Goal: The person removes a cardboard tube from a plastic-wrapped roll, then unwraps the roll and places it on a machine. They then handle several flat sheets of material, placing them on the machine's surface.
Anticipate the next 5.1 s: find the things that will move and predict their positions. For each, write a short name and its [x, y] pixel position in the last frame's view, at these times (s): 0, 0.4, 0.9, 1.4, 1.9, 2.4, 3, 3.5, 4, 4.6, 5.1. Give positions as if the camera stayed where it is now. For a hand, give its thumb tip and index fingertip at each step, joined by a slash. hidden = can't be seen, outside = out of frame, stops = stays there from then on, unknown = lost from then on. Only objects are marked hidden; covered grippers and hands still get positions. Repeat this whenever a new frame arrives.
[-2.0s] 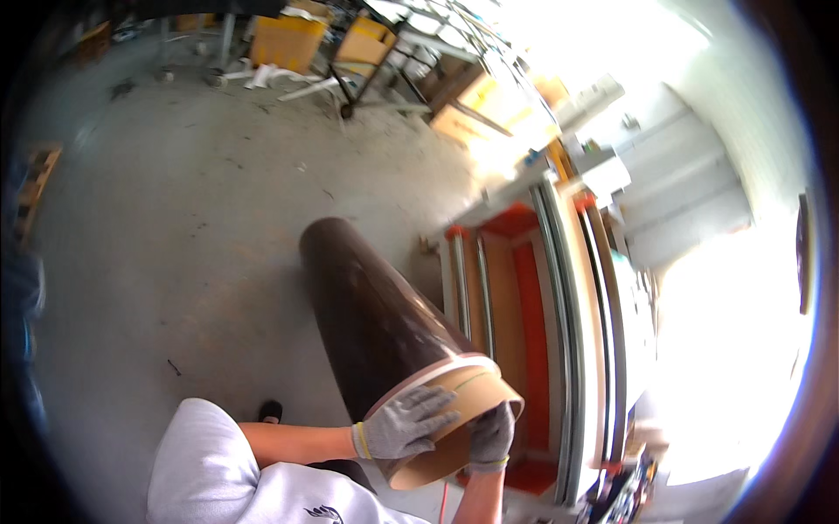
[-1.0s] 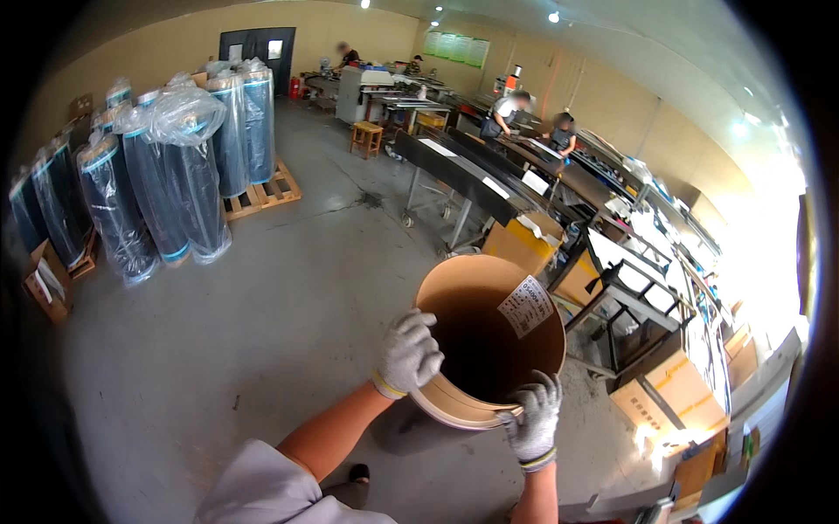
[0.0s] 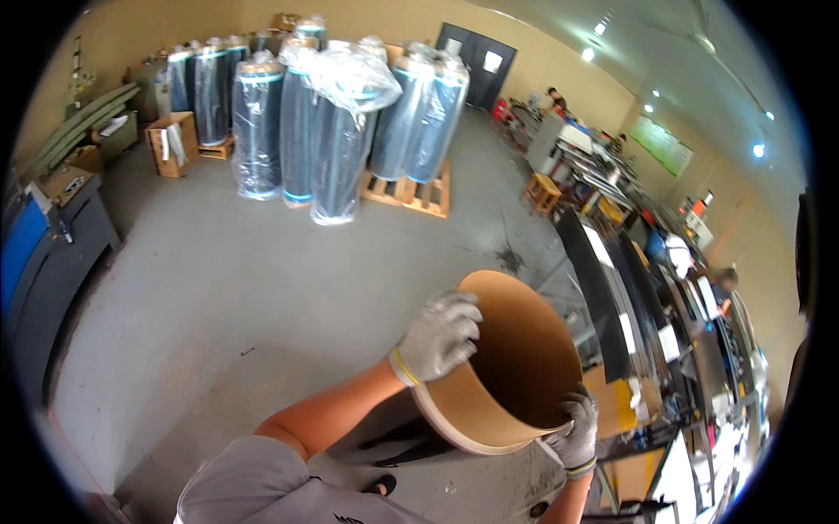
dark film roll on cardboard core: [478, 373] [417, 319] [357, 265] [297, 201] [253, 174] [259, 157] [238, 135] [212, 125] [217, 111] [213, 99] [204, 98]
left hand: [477, 351]/[474, 334] [496, 373]/[483, 360] [316, 172]/[317, 158] [321, 153]/[309, 153] [284, 127]/[276, 130] [263, 111]/[257, 106] [230, 83]/[223, 89] [219, 90]/[215, 91] [222, 84]/[219, 81] [213, 73]/[210, 73] [187, 72]/[187, 77]
right hand: [537, 429]/[562, 409] [500, 367]/[509, 334] [360, 248]/[379, 218] [358, 163]/[356, 150] [300, 141]/[303, 128] [291, 127]/[291, 116] [260, 108]/[257, 98] [241, 92]/[241, 85] [233, 84]/[235, 79] [222, 76]/[220, 71] [198, 75]/[201, 74]

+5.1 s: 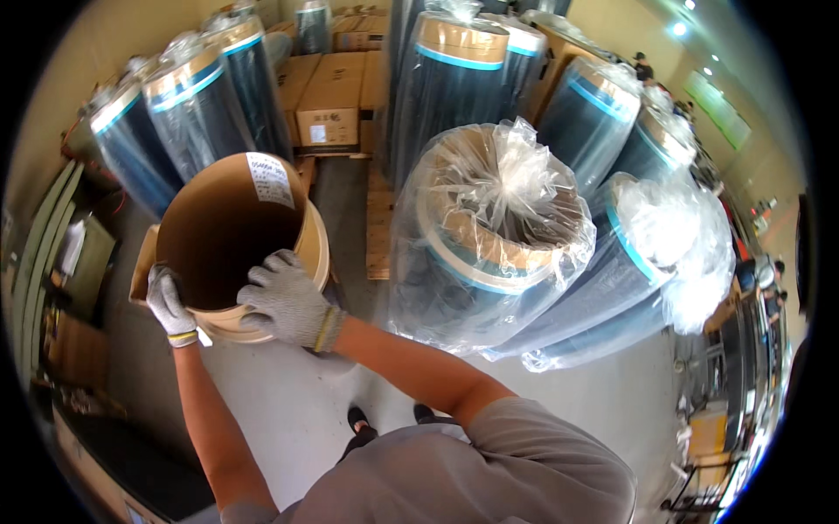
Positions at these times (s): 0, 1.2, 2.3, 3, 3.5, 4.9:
dark film roll on cardboard core: [249, 249] [317, 259] [315, 284] [321, 249] stops
large clear plastic bag: [699, 269] [699, 269] [743, 281] [683, 498] [771, 378] [304, 170]
left hand: [163, 276]/[176, 280] [278, 239]/[265, 246] [325, 237]/[309, 226] [639, 471]/[632, 488] [740, 298]/[745, 269] [211, 274]/[217, 252]
right hand: [248, 317]/[252, 297] [644, 304]/[678, 307] [735, 329]/[750, 324] unknown

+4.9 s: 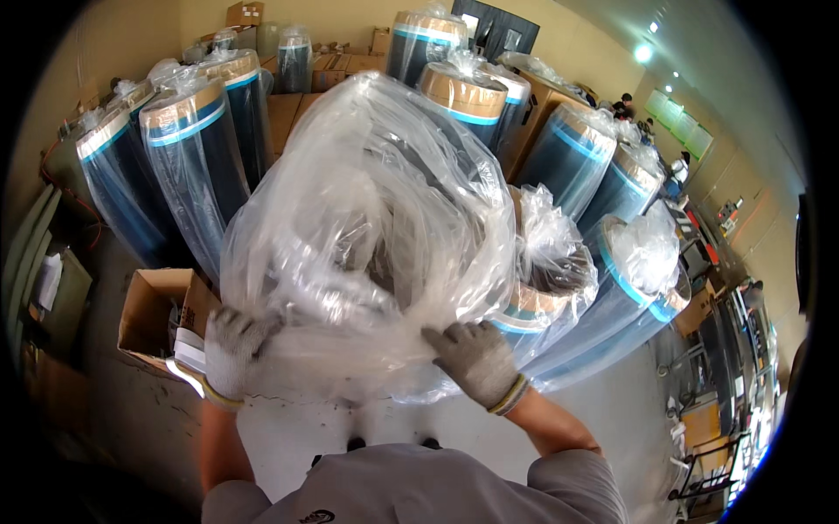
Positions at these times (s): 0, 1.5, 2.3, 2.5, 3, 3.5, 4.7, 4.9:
large clear plastic bag: [367, 236] [342, 257] [348, 252] [351, 256] [363, 268] [367, 265] [433, 309] [411, 299]
left hand: [268, 343]/[276, 320] [284, 369]/[264, 347] [249, 226]/[258, 225] [271, 255]/[269, 247] [280, 243]/[278, 228] [305, 181]/[314, 186] [295, 379]/[294, 374] [282, 341]/[276, 325]
right hand: [440, 366]/[426, 330] [425, 329]/[428, 327] [424, 247]/[428, 237] [425, 271]/[431, 261] [435, 270]/[442, 259] [433, 241]/[442, 231] [387, 415]/[392, 415] [382, 434]/[387, 436]

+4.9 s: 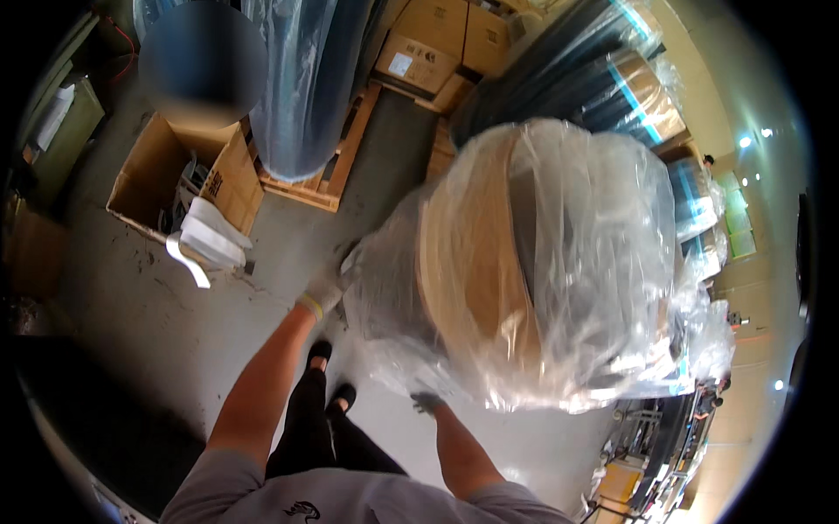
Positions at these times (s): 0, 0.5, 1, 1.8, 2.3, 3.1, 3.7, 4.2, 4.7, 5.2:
large clear plastic bag: [518, 269] [539, 279] [497, 235] [548, 268] [519, 268] [507, 277] [517, 328] stops
left hand: [362, 270]/[354, 240] [363, 279]/[361, 274] [308, 321]/[310, 309] [381, 298]/[382, 274] [351, 332]/[345, 328] [342, 328]/[339, 314] [351, 360]/[340, 346] [555, 433]/[547, 424] [690, 352]/[715, 327] [690, 346]/[695, 331]
right hand: [409, 391]/[409, 391] [514, 358]/[520, 354] [441, 369]/[465, 359] [482, 350]/[488, 348] [499, 367]/[506, 366] [473, 351]/[483, 351] outside outside [640, 438]/[652, 433] [701, 367]/[724, 347]

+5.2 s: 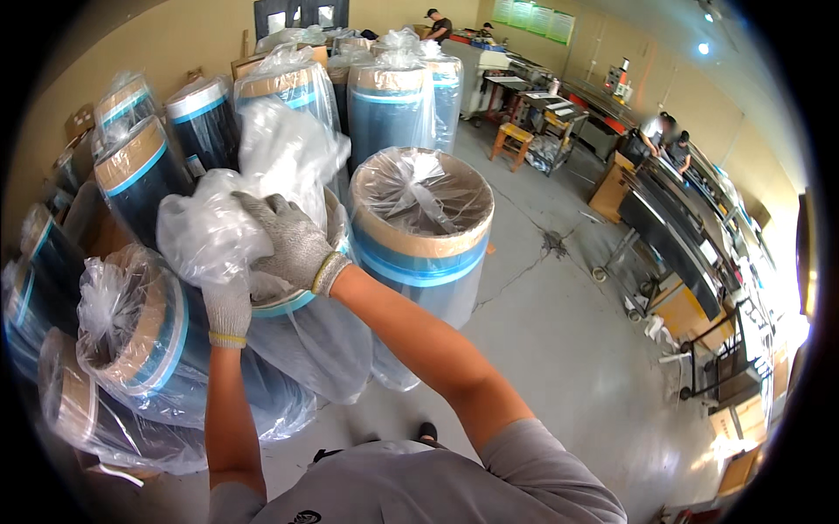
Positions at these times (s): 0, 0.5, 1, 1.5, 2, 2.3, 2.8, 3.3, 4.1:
crumpled bundle of clear plastic: [252, 196] [424, 174] [455, 190] [465, 164] [504, 167] [498, 162] stops
wrapped roll with wide blue tape: [419, 249] [419, 249] [423, 237] [451, 238] [456, 235] [459, 237] [456, 253] stops
wrapped roll with blue-taped rim: [315, 314] [315, 314] [315, 314] [315, 314] [315, 314] [315, 314] [292, 292] [363, 378] [502, 447]
wrapped roll with blue and white tape: [170, 343] [170, 343] [170, 343] [170, 343] [170, 343] [170, 343] [170, 343] [170, 343] [166, 376]
left hand: [243, 266]/[228, 246] [437, 236]/[417, 221] [437, 255]/[431, 232] [454, 215]/[443, 196] [504, 230]/[504, 208] [471, 266]/[465, 224] [319, 342]/[300, 346] [205, 403]/[183, 382] [149, 362]/[141, 359]
right hand: [259, 267]/[242, 194] [454, 208]/[450, 190] [461, 274]/[471, 242] [486, 217]/[487, 197] [519, 223]/[521, 194] [528, 237]/[546, 208] [346, 268]/[343, 241] [438, 448]/[455, 442] outside

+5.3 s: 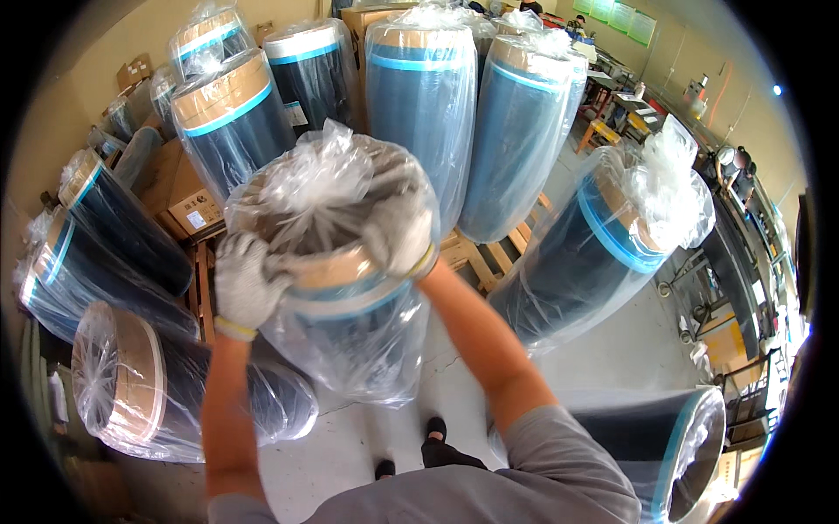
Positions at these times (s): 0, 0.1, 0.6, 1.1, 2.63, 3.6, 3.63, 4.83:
dark film roll on cardboard core: [177, 386] [177, 386] [177, 386] [177, 386] [140, 414] [178, 336] [181, 333] [299, 333]
large clear plastic bag: [170, 386] [170, 386] [170, 386] [170, 386] [147, 402] [190, 325] [194, 322] [298, 294]
wrapped roll with blue and white tape: [338, 262] [355, 247] [431, 238] [510, 259] [488, 250] stops
left hand: [288, 277]/[268, 256] [341, 236]/[314, 223] [479, 259]/[472, 250] [548, 294]/[540, 277] [150, 453]/[132, 441] [167, 355]/[148, 337] [173, 350]/[155, 331] [246, 271]/[233, 255]
right hand: [365, 229]/[371, 227] [404, 177]/[407, 170] [508, 232]/[519, 207] [562, 295]/[581, 277] [185, 385]/[165, 352] [173, 294]/[182, 288] [179, 280]/[188, 274] [337, 371]/[344, 340]

